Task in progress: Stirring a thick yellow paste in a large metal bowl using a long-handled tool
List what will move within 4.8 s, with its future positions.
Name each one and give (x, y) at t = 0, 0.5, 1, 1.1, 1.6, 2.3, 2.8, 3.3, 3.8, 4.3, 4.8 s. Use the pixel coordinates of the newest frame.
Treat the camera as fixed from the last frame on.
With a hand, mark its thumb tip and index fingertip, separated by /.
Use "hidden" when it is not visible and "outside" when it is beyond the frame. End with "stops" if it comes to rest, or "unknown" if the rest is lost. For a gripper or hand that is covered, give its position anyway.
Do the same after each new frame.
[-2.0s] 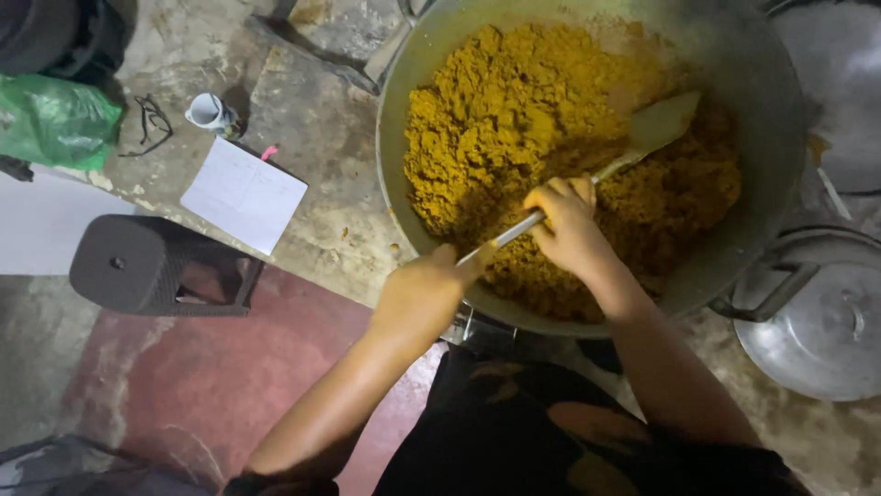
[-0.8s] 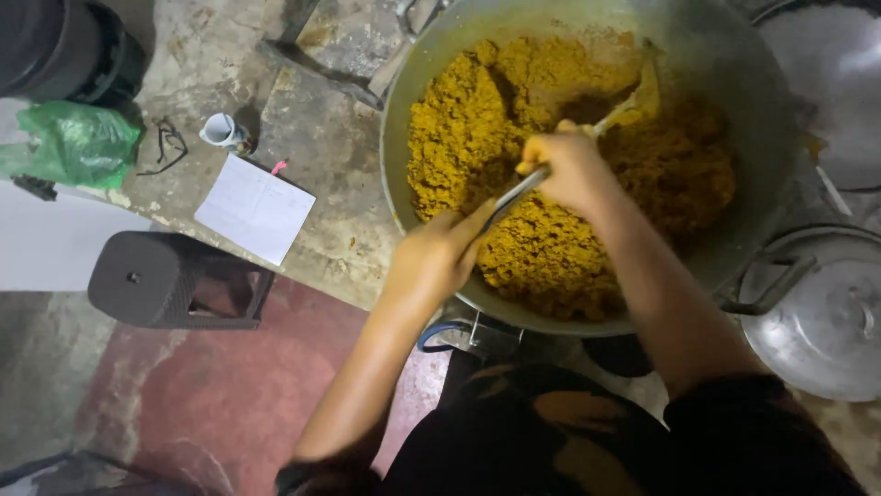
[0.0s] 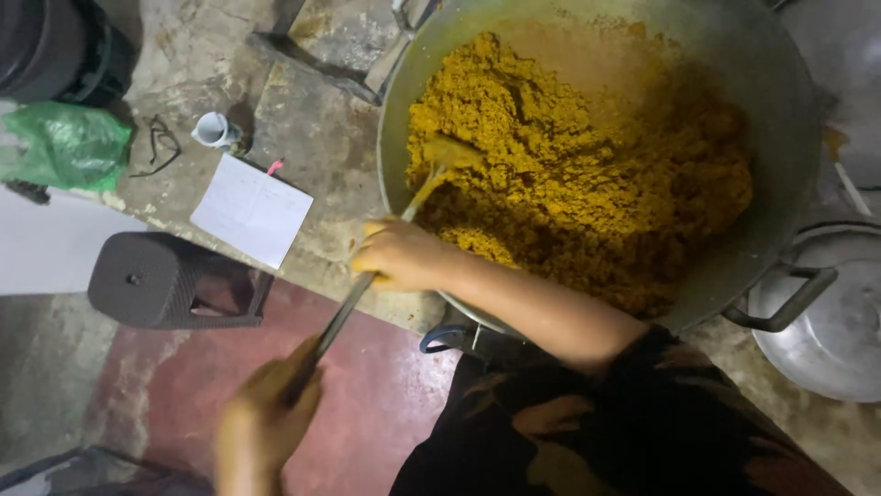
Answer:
long-handled metal spatula: (385, 251) (464, 199) (317, 281) (342, 268) (421, 198) (505, 144) (436, 111) (490, 158) (520, 158) (479, 171) (504, 178)
left hand: (315, 377)/(310, 341) (402, 283)/(400, 258) (187, 452)/(197, 385) (241, 389)/(256, 330) (360, 277)/(356, 253) (439, 230)/(441, 204) (366, 232)/(374, 197) (372, 257)/(394, 210) (408, 250)/(417, 217) (348, 270)/(377, 226) (419, 259)/(434, 225)
right hand: (367, 282)/(375, 280) (445, 218)/(444, 215) (297, 310)/(290, 291) (329, 286)/(327, 271) (404, 227)/(411, 220) (475, 177)/(478, 173) (416, 156)/(415, 152) (454, 191)/(465, 201) (480, 186)/(489, 196) (438, 204)/(450, 200) (473, 206)/(473, 205)

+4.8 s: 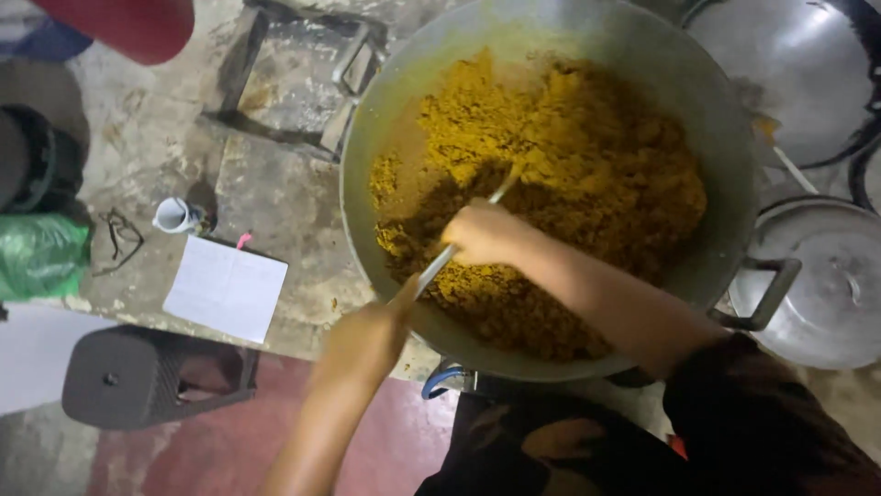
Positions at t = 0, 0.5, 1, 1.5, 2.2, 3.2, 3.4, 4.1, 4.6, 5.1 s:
long-handled metal spatula: (475, 223) (408, 201) (323, 230) (452, 221) (423, 260) (426, 262) (414, 271) (450, 237) (419, 246) (387, 403)
left hand: (406, 322)/(416, 284) (370, 293)/(369, 264) (228, 373)/(222, 334) (381, 290)/(369, 277) (382, 352)/(378, 351) (375, 364)/(380, 324) (367, 423)/(365, 380) (416, 353)/(420, 304) (410, 383)/(396, 337) outside
right hand: (451, 254)/(450, 253) (402, 227)/(394, 228) (276, 257)/(290, 266) (427, 239)/(433, 239) (400, 296)/(411, 290) (412, 296)/(412, 293) (398, 332)/(390, 332) (443, 273)/(444, 269) (392, 296)/(412, 288) (377, 467)/(368, 465)

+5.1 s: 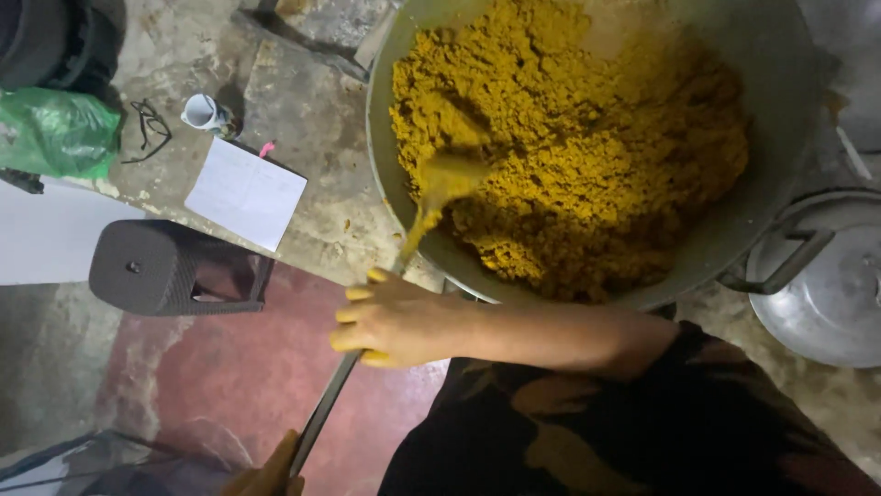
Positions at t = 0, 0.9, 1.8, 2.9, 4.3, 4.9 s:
long-handled metal spatula: (379, 306) (452, 200) (525, 258) (517, 259) (537, 252) (539, 253)
left hand: (299, 466)/(297, 426) (385, 325)/(388, 293) (473, 379)/(472, 351) (483, 362)/(465, 351) (503, 356)/(484, 344) (505, 356)/(484, 340)
right hand: (360, 354)/(351, 349) (422, 245)/(429, 242) (505, 306)/(500, 298) (493, 278)/(489, 278) (522, 239)/(516, 242) (522, 243)/(519, 246)

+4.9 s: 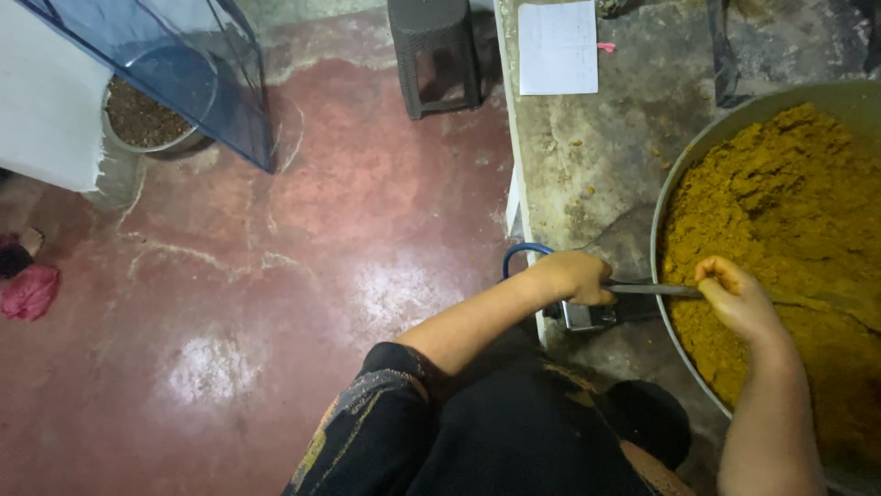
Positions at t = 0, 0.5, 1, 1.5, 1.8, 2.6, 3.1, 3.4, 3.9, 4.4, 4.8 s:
long-handled metal spatula: (723, 293) (722, 295) (722, 294) (722, 293) (725, 296) (722, 297) (745, 303) (733, 293) (737, 293) (740, 298) (766, 324)
left hand: (615, 303)/(600, 285) (615, 302)/(600, 285) (616, 307)/(606, 290) (618, 306)/(608, 285) (618, 308)/(602, 289) (623, 312)/(597, 296) (634, 317)/(611, 301) (621, 302)/(606, 289) (623, 306)/(605, 293) (623, 313)/(605, 306) (621, 330)/(606, 318)
right hand: (701, 281)/(698, 280) (702, 281)/(699, 275) (703, 282)/(700, 280) (704, 281)/(699, 279) (701, 278)/(698, 274) (713, 282)/(706, 278) (708, 279)/(707, 271) (696, 274)/(695, 277) (698, 273)/(696, 274) (698, 279)/(699, 280) (692, 315)/(709, 318)

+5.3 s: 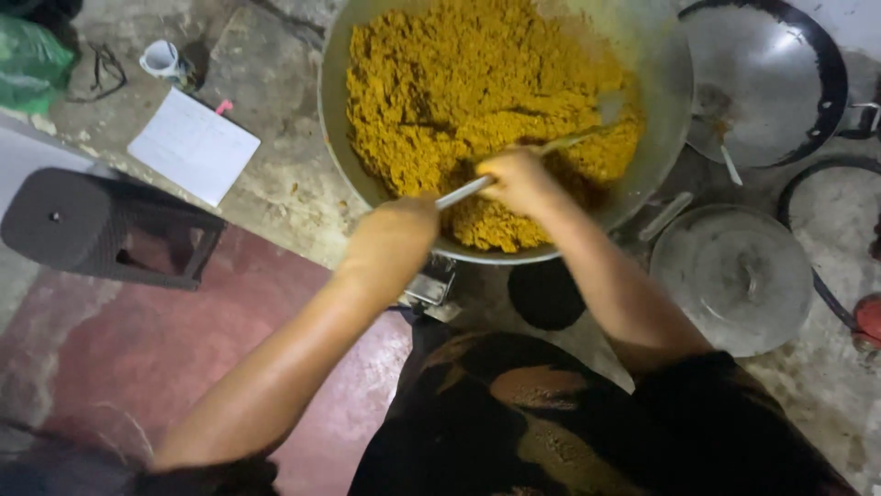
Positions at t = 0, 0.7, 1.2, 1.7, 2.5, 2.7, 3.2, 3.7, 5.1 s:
long-handled metal spatula: (509, 171) (469, 123) (451, 144) (396, 131) (522, 148) (485, 147) (472, 152) (522, 145) (491, 122)
left hand: (418, 222)/(423, 222) (348, 215)/(358, 189) (340, 176)/(373, 158) (290, 249)/(291, 204) (427, 206)/(451, 182) (397, 226)/(409, 194) (322, 146)/(334, 87) (452, 198)/(471, 141) (478, 163)/(505, 167)
right hand: (478, 189)/(481, 183) (424, 162)/(426, 159) (419, 165)/(423, 162) (354, 182)/(363, 174) (493, 161)/(491, 163) (468, 162)/(469, 163) (450, 137)/(453, 147) (486, 155)/(504, 178) (456, 113)/(473, 135)

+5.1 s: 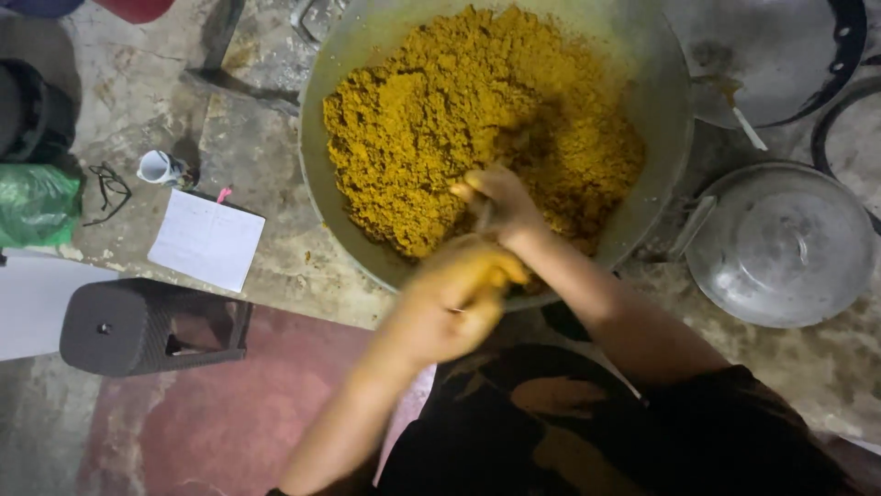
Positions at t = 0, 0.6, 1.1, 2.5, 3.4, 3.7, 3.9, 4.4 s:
long-handled metal spatula: (489, 207) (401, 187) (473, 210) (539, 238) (443, 226) (536, 221) (470, 212) (368, 200)
left hand: (486, 280)/(515, 279) (269, 347)/(281, 335) (337, 254)/(344, 280) (388, 300)/(394, 328) (251, 384)/(280, 400) (496, 311)/(488, 334) (476, 298)/(451, 315) (167, 406)/(195, 405)
right hand: (450, 189)/(473, 204) (383, 207)/(379, 213) (433, 191)/(451, 206) (485, 229)/(514, 241) (407, 229)/(399, 226) (506, 208)/(527, 217) (453, 203)/(460, 208) (325, 227)/(340, 226)

